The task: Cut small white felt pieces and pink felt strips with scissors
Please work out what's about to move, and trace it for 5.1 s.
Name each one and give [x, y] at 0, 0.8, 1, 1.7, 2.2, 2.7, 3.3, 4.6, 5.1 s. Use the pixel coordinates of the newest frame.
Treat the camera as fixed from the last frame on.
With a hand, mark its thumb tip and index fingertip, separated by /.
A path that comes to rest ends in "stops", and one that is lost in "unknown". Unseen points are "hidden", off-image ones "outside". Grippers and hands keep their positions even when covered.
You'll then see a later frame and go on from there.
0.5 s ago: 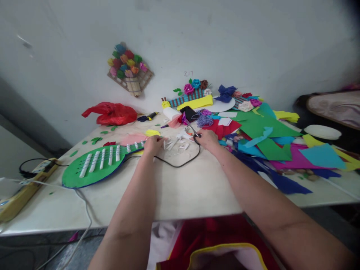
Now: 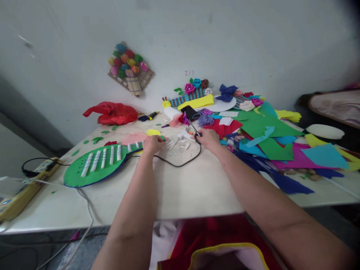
black-handled scissors: [196, 133] [196, 133] [196, 133] [204, 134] [206, 136] [207, 134] [213, 133] [209, 138] [209, 138]
left hand: [165, 143]/[162, 143] [167, 143]/[165, 142] [167, 143]/[166, 142] [171, 144]/[171, 141] [167, 145]/[169, 141] [168, 143]/[170, 140] [183, 138]/[183, 140] [192, 136]/[193, 130] [191, 136]/[192, 131]
right hand: [194, 136]/[197, 134] [194, 136]/[197, 134] [194, 137]/[198, 134] [202, 133]/[206, 132] [207, 137]/[210, 134] [207, 135]/[210, 133] [209, 129]/[210, 132] [228, 129]/[227, 123] [229, 126]/[229, 123]

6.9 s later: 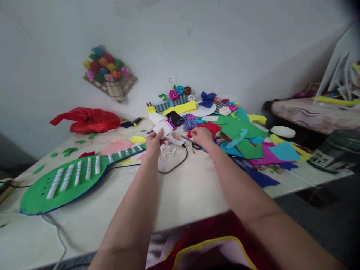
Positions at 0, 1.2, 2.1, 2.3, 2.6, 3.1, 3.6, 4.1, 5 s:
black-handled scissors: [193, 143] [192, 131] [184, 128] [184, 129] [183, 130] [182, 136] [180, 142] stops
white felt square: [163, 129] [167, 131] [176, 136] [174, 138] [175, 135] [165, 131] stops
left hand: [163, 129]/[164, 131] [168, 134]/[167, 133] [175, 137]/[174, 139] [173, 135]/[172, 137] [174, 136]/[173, 137] [164, 132]/[162, 133] [161, 132]/[161, 131] stops
right hand: [191, 135]/[190, 135] [186, 131]/[188, 131] [179, 134]/[182, 127] [178, 135]/[180, 130] [177, 135]/[181, 129] [176, 136]/[179, 139] [173, 143]/[178, 145] stops

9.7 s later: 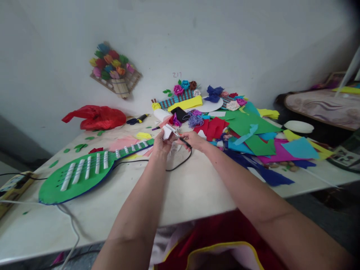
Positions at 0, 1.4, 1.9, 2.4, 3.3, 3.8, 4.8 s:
black-handled scissors: [181, 138] [184, 128] [214, 121] [190, 125] [190, 125] [184, 131] [188, 126]
white felt square: [168, 132] [173, 137] [206, 117] [217, 124] stops
left hand: [164, 130]/[166, 126] [162, 128]/[172, 126] [171, 131]/[168, 131] [176, 131]/[170, 131] [177, 131]/[174, 132] [174, 129]/[172, 131] [173, 127]/[176, 131]
right hand: [175, 143]/[179, 142] [178, 136]/[181, 130] [211, 119]/[214, 116] [185, 128]/[187, 125] [184, 128]/[187, 126] [181, 136]/[181, 133] [183, 131]/[186, 125]

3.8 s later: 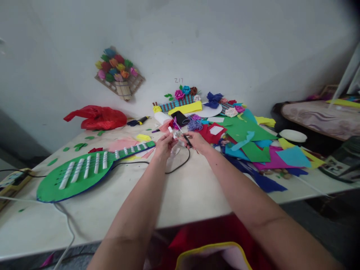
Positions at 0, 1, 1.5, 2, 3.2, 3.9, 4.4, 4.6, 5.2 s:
black-handled scissors: [184, 135] [188, 131] [186, 133] [186, 132] [182, 142] [179, 141] stops
small white felt strip: [171, 131] [177, 135] [179, 137] [179, 134] [172, 133] stops
right hand: [180, 139]/[180, 137] [183, 135]/[185, 129] [181, 138]/[182, 132] [179, 136]/[183, 131] [176, 143]/[178, 147] [175, 147]/[178, 146] [176, 146]/[178, 141] stops

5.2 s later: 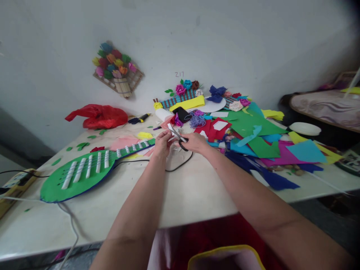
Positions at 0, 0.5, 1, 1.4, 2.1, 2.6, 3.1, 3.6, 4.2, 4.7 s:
left hand: [172, 132]/[170, 133] [173, 131]/[170, 132] [175, 133]/[172, 129] [175, 133]/[173, 126] stops

